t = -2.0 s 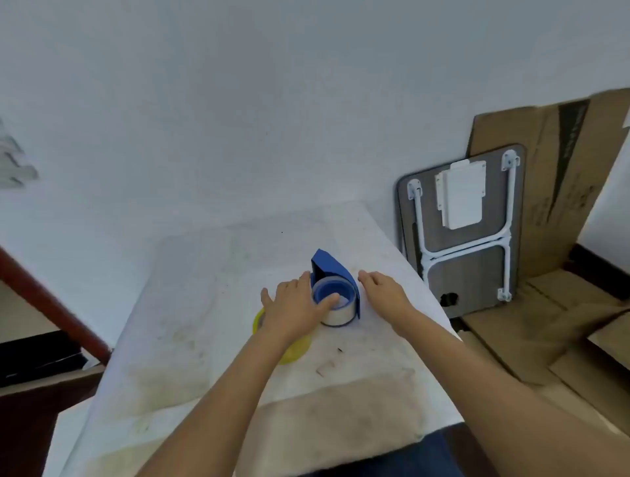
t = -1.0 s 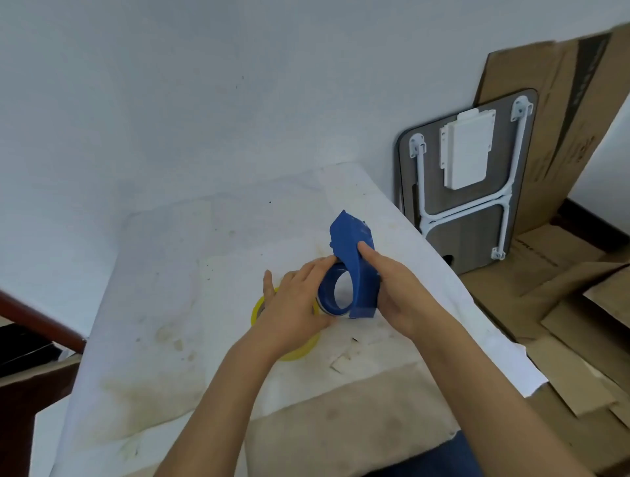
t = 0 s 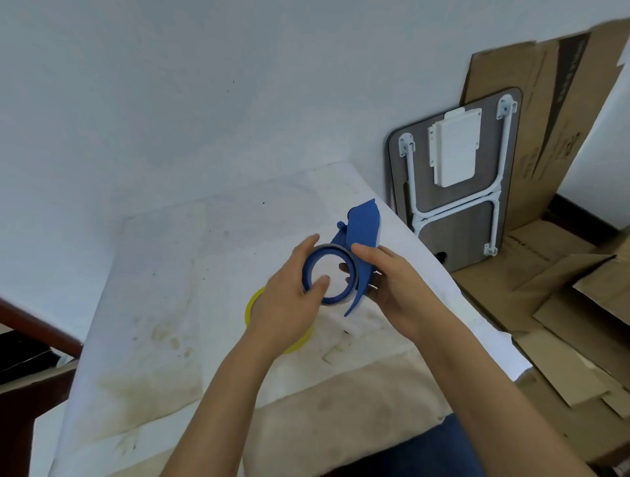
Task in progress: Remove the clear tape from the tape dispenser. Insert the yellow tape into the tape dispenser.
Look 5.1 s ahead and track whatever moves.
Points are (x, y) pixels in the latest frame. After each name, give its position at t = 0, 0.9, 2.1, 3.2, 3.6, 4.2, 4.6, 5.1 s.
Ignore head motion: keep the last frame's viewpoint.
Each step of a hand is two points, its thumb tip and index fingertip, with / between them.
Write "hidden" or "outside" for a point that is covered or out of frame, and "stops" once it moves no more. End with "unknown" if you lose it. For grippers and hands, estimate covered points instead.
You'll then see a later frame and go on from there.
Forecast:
blue tape dispenser: (355, 250) (355, 245) (323, 244) (354, 267) (349, 262) (338, 269) (349, 265) (336, 258)
clear tape roll: (330, 274) (321, 263) (219, 262) (218, 267) stops
yellow tape roll: (278, 321) (278, 321) (278, 321) (289, 273) (305, 278) (303, 290) (311, 289) (308, 295)
left hand: (323, 275)/(317, 236) (338, 283)/(309, 224) (227, 270)/(205, 237) (314, 300)/(252, 232) (332, 308)/(269, 237) (329, 317)/(274, 252) (306, 285)/(289, 256) (300, 288)/(310, 297)
right hand: (352, 248)/(346, 247) (351, 240)/(349, 243) (318, 235)/(332, 235) (351, 254)/(361, 255) (345, 254)/(352, 254) (339, 259)/(339, 261) (352, 256)/(339, 260) (353, 246)/(333, 239)

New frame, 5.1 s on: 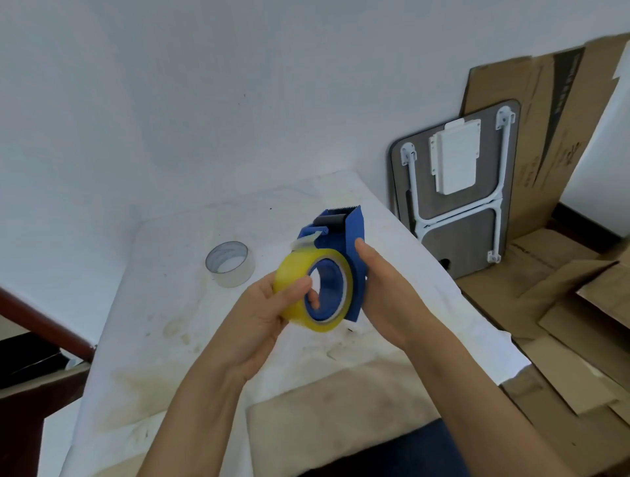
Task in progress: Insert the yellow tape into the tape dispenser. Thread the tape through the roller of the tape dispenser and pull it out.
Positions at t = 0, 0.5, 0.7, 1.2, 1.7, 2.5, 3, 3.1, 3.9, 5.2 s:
blue tape dispenser: (340, 254) (337, 265) (326, 267) (315, 252) (323, 256) (326, 254) (327, 253) (329, 257) (327, 269) (336, 275)
yellow tape roll: (314, 288) (326, 308) (318, 307) (308, 297) (315, 300) (317, 299) (318, 298) (319, 300) (316, 310) (327, 319)
left hand: (306, 281)/(315, 290) (329, 286)/(340, 292) (322, 284)/(331, 290) (312, 277)/(317, 278) (314, 280)/(325, 287) (316, 274)/(324, 287) (321, 273)/(327, 283) (325, 275)/(329, 286) (319, 281)/(328, 296) (332, 279)/(320, 259)
right hand: (356, 243)/(337, 236) (344, 262)/(335, 255) (360, 255)/(361, 244) (320, 257)/(321, 258) (333, 253)/(335, 255) (345, 248)/(347, 254) (346, 239)/(348, 243) (352, 234)/(351, 238) (343, 247)/(338, 238) (342, 236)/(346, 244)

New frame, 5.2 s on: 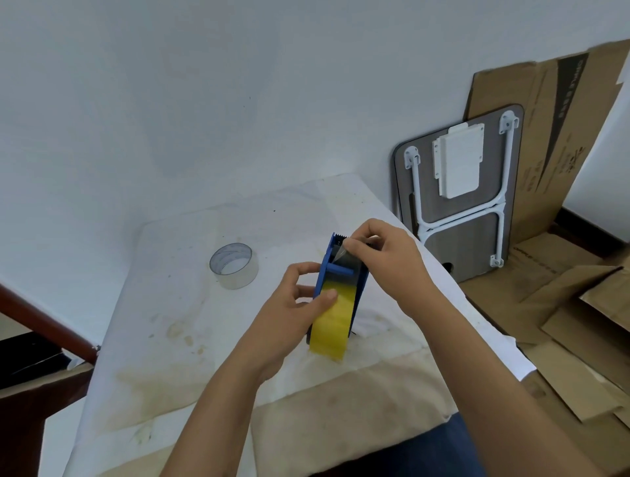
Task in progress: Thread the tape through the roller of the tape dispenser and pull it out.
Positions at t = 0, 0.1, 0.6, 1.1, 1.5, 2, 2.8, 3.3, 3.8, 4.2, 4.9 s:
blue tape dispenser: (341, 278) (337, 278) (332, 277) (331, 279) (330, 275) (334, 273) (332, 290) (329, 290) (323, 291) (312, 269) (314, 264)
yellow tape roll: (332, 322) (330, 320) (322, 318) (321, 320) (323, 320) (329, 319) (327, 331) (321, 334) (319, 339) (310, 320) (310, 316)
left hand: (337, 282)/(326, 262) (336, 286)/(327, 263) (319, 259)/(311, 248) (325, 260)/(312, 266) (335, 284)/(340, 304) (341, 286)/(339, 291) (339, 294)/(327, 265) (337, 295)/(320, 257) (332, 295)/(330, 269) (297, 265)/(323, 272) (293, 254)/(321, 274)
right hand: (347, 239)/(351, 248) (346, 241)/(350, 247) (336, 243)/(336, 246) (337, 244)/(337, 247) (338, 243)/(335, 245) (344, 233)/(343, 236) (342, 224)/(342, 232) (340, 233)/(342, 241) (331, 251)/(327, 251) (329, 243)/(315, 246) (329, 228)/(311, 217)

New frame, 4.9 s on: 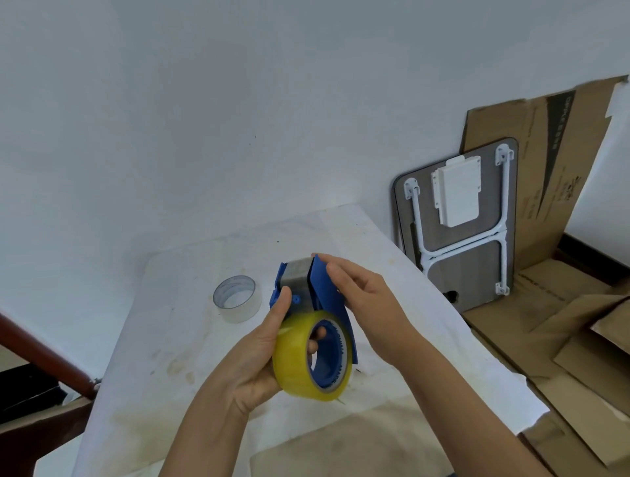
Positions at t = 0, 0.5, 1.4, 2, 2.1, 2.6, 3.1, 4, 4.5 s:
blue tape dispenser: (317, 301) (321, 308) (320, 297) (312, 299) (310, 301) (306, 302) (297, 290) (307, 265) (308, 269)
yellow tape roll: (313, 355) (311, 367) (314, 342) (318, 342) (322, 340) (325, 340) (329, 311) (322, 285) (323, 288)
left hand: (296, 292)/(324, 310) (294, 297)/(324, 328) (288, 282)/(311, 296) (276, 287)/(280, 289) (248, 268)/(263, 268) (258, 245)/(284, 264) (266, 236)/(280, 277) (286, 232)/(286, 256) (291, 237)/(291, 255)
right hand: (332, 265)/(314, 254) (329, 262)/(309, 272) (329, 278)/(311, 290) (325, 324)/(316, 280) (332, 316)/(314, 276) (330, 311)/(313, 281) (319, 292)/(311, 276) (324, 268)/(320, 254) (316, 272)/(320, 260)

